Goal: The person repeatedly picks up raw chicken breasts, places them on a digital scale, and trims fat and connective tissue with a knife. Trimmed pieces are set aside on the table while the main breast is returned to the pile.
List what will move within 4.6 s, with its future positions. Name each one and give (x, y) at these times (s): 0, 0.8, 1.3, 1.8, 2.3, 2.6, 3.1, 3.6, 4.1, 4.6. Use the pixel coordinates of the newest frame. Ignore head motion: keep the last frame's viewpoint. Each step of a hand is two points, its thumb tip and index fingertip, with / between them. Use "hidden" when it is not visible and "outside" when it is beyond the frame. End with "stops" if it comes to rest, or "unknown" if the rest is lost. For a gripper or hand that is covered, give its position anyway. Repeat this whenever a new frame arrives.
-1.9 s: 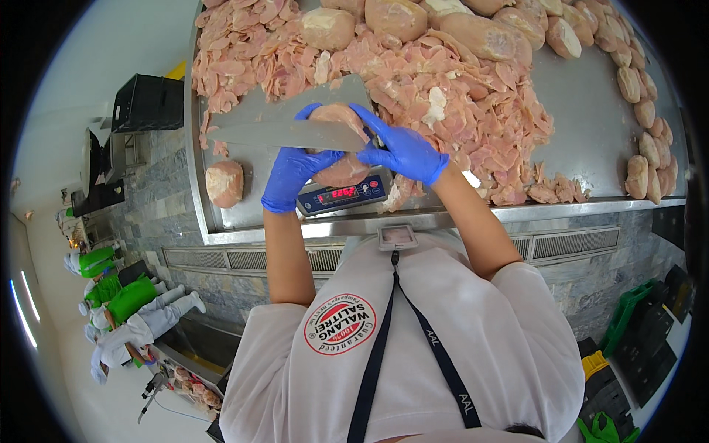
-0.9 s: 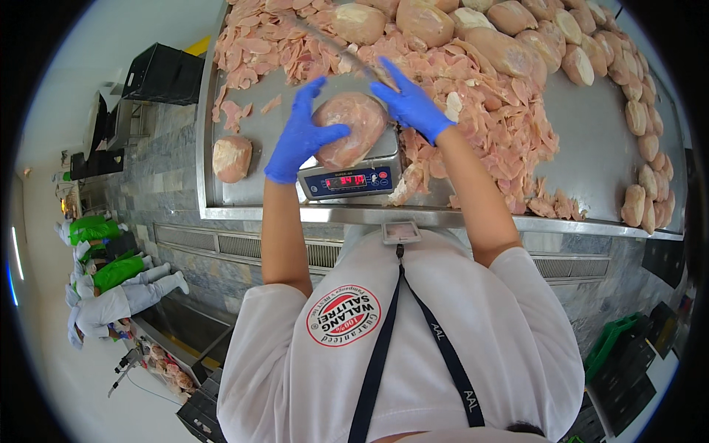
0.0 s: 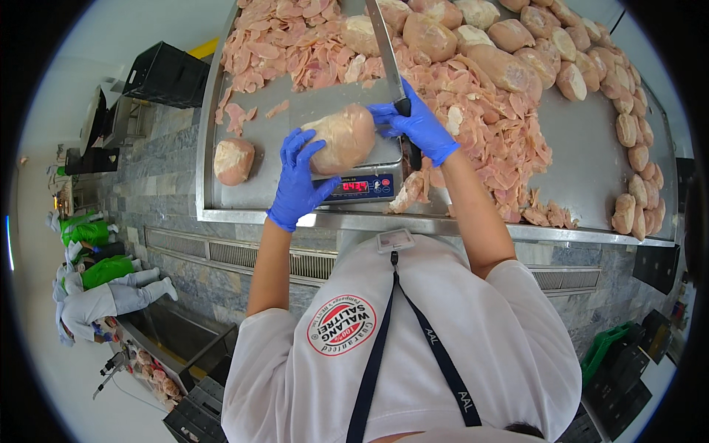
large knife with black handle: (390, 66) (443, 102) (364, 125) (319, 113) (324, 103) (346, 101) (417, 118) (368, 123) (428, 104) (404, 133)
rounded chicken piece with fatty patches: (339, 140) (337, 128) (348, 113) (352, 127) (358, 130) (360, 134) (350, 125) (349, 132) (352, 132) (367, 115)
left hand: (334, 174)/(320, 139) (271, 147)/(236, 119) (364, 141)/(330, 105) (361, 155)/(340, 107) (360, 163)/(347, 107) (357, 167)/(350, 113) (351, 147)/(324, 102) (344, 153)/(334, 110) (344, 163)/(341, 115) (380, 141)/(348, 99)
right hand: (390, 121)/(395, 75) (446, 137)/(469, 109) (410, 162)/(428, 125) (367, 136)/(381, 99) (372, 129)/(379, 100) (395, 124)/(396, 114) (447, 151)/(454, 130) (423, 145)/(428, 116) (438, 129)/(439, 114) (429, 177)/(420, 141)

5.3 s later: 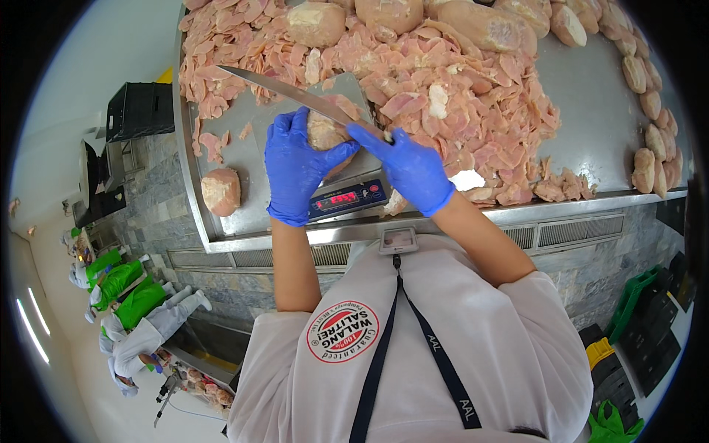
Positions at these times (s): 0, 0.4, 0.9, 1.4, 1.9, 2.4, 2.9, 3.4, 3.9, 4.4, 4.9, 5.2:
large knife with black handle: (310, 101) (323, 85) (362, 126) (398, 103) (373, 134) (319, 136) (368, 125) (332, 104) (318, 124) (351, 118) (360, 130) (465, 107)
rounded chicken piece with fatty patches: (331, 133) (333, 131) (327, 137) (311, 142) (320, 134) (318, 133) (317, 135) (316, 135) (316, 137) (316, 135) (314, 135) (309, 141)
left hand: (352, 147)/(308, 110) (346, 159)/(317, 109) (335, 154)/(315, 111) (268, 144)/(245, 123) (348, 144)/(295, 115) (352, 156)/(300, 120) (351, 157)/(312, 130) (349, 157)/(309, 129) (350, 159)/(306, 129) (350, 157)/(306, 130) (343, 148)/(301, 122) (286, 155)/(234, 125)
right hand: (392, 160)/(354, 130) (388, 143)/(358, 106) (399, 154)/(371, 119) (451, 158)/(432, 122) (390, 156)/(399, 113) (372, 180)/(390, 138) (395, 169)/(404, 153) (353, 129)/(366, 123) (371, 157)/(386, 144) (387, 151)/(393, 154) (379, 145)/(385, 153) (460, 124)/(474, 118)

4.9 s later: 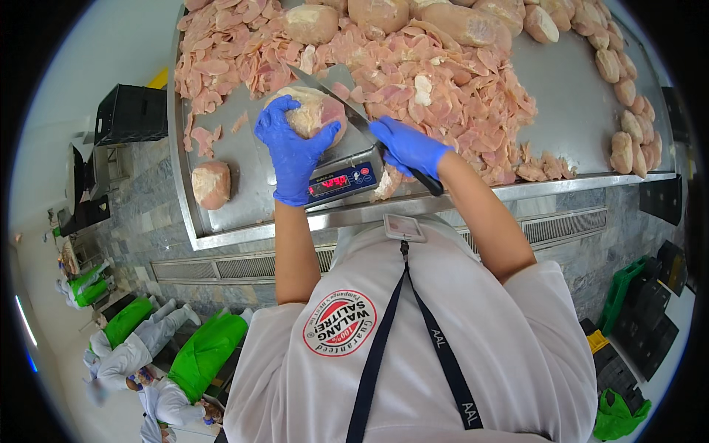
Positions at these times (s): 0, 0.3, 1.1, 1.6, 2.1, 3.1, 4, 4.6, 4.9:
large knife with black handle: (352, 114) (448, 95) (379, 125) (395, 72) (232, 156) (488, 132) (405, 25) (319, 103) (386, 46)
rounded chicken piece with fatty patches: (310, 116) (306, 121) (306, 121) (299, 131) (235, 193) (202, 169) stops
large oval chicken piece with white patch: (310, 24) (310, 24) (310, 24) (310, 24) (310, 24) (316, 27) (343, 15) (277, 148) (292, 140)
left hand: (337, 129)/(298, 103) (285, 129)/(236, 101) (293, 122)/(252, 108) (314, 145)/(262, 113) (249, 187)/(218, 174) (306, 5)/(318, 13) outside (234, 135)/(249, 123) (241, 131)/(257, 118)
right hand: (370, 127)/(375, 137) (444, 109)/(456, 105) (401, 148)/(400, 129) (396, 120)/(400, 94) (255, 192)/(255, 166) (464, 166)/(482, 154) (394, 56)/(407, 40) (352, 130)/(348, 104) (396, 113)/(402, 77)

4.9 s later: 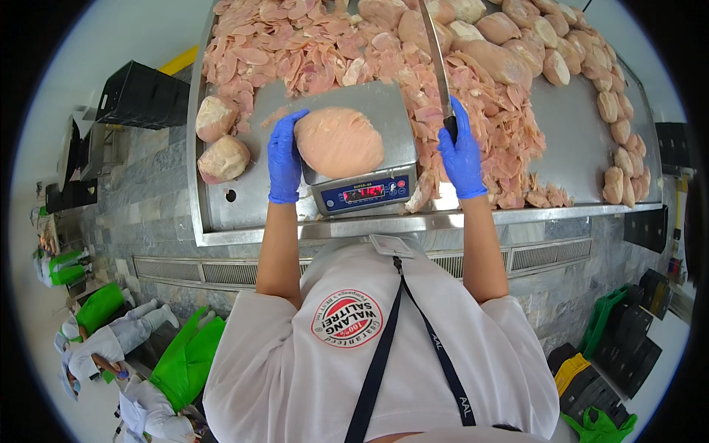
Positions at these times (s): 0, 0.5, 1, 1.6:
large knife with black handle: (440, 72) (410, 96) (386, 110) (325, 118)
large oval chicken piece with white patch: (339, 142) (346, 133) (353, 141) (364, 131)
left hand: (287, 123)/(302, 114) (340, 146)/(315, 106) (371, 149)/(333, 104) (381, 157)/(351, 110)
right hand: (439, 133)/(449, 102) (394, 135)/(399, 120) (389, 139)/(397, 111) (364, 156)/(394, 120)

